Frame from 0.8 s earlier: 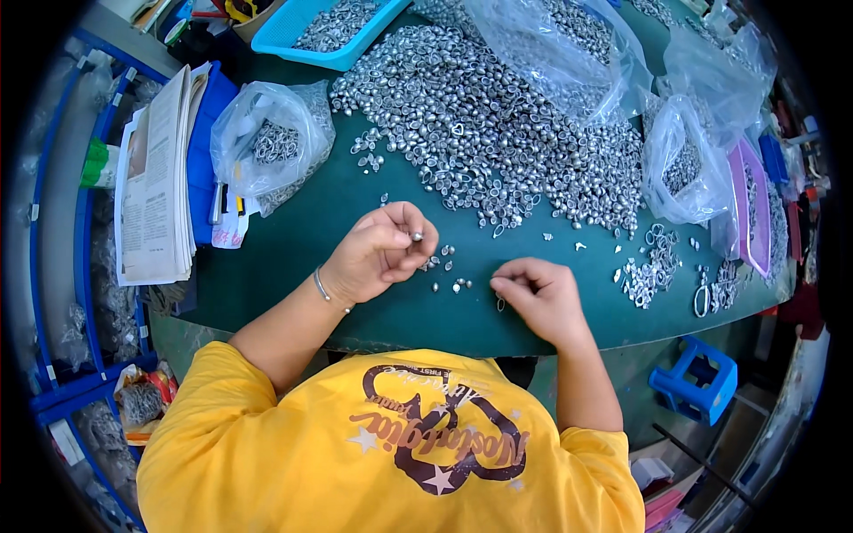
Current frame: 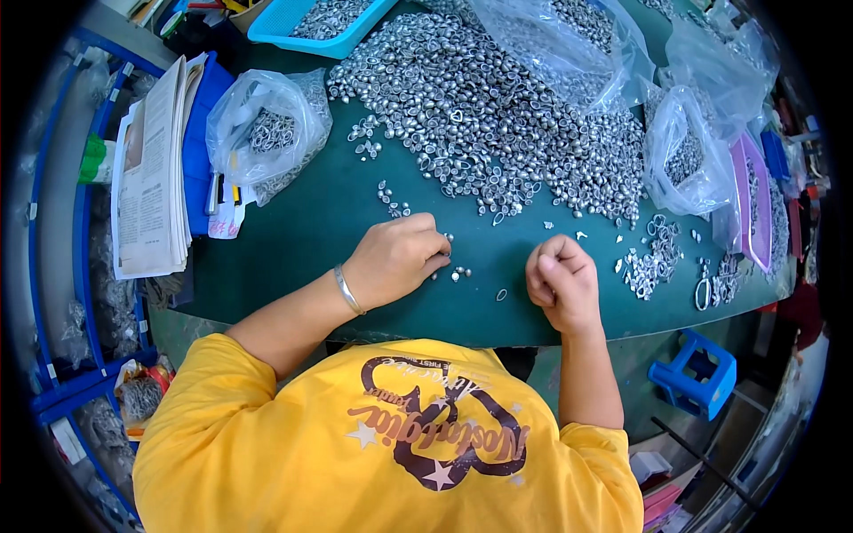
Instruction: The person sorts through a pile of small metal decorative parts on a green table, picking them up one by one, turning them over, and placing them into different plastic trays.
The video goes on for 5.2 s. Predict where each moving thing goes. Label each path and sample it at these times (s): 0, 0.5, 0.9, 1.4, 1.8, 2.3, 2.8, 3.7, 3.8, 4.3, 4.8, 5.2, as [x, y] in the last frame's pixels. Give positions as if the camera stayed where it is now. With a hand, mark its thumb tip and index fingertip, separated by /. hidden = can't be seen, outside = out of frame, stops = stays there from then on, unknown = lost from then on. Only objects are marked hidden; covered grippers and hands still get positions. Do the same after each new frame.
handful of small silver metal parts: [435, 249] [431, 245] [428, 242] [424, 238] [414, 233] [400, 226] [386, 220] [392, 249] [389, 249] [376, 245] [418, 246] [405, 248]
few small silver metal pieces: hidden [522, 266] hidden hidden hidden hidden hidden hidden hidden [441, 247] [500, 275] [497, 257]
left hand: [443, 260]/[443, 251] [408, 234]/[412, 241] [436, 277]/[435, 271] [439, 240]/[435, 232] [404, 192]/[409, 192] [419, 241]/[421, 232] [413, 227]/[417, 223] [404, 260]/[401, 251] [401, 270]/[400, 261] [400, 245]/[403, 241] [410, 243]/[419, 236] [394, 247]/[406, 239]
right hand: [524, 266]/[529, 269] [512, 252]/[508, 259] [470, 269]/[471, 266] [471, 244]/[471, 237] [464, 237]/[460, 231] [463, 237]/[459, 234] [463, 242]/[457, 240] [449, 251]/[447, 248] [461, 244]/[455, 248] [454, 248]/[456, 243] [509, 280]/[509, 274] [454, 250]/[452, 244]

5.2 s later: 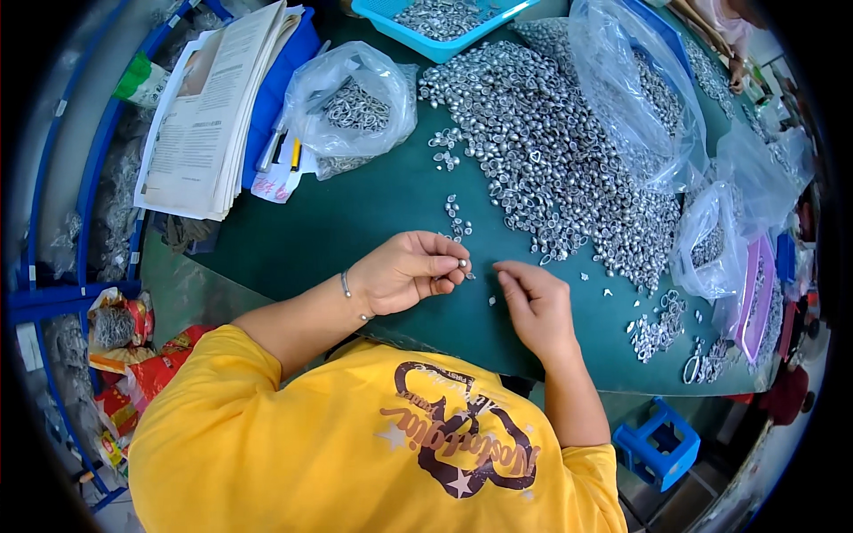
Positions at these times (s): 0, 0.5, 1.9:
handful of small silver metal parts: [460, 264] [397, 237] [420, 221]
few small silver metal pieces: [537, 294] [544, 268] hidden
left hand: [450, 260]/[463, 255] [414, 218]/[425, 219] [439, 200]/[444, 196]
right hand: [501, 278]/[500, 271] [531, 247]/[525, 249] [481, 232]/[476, 224]

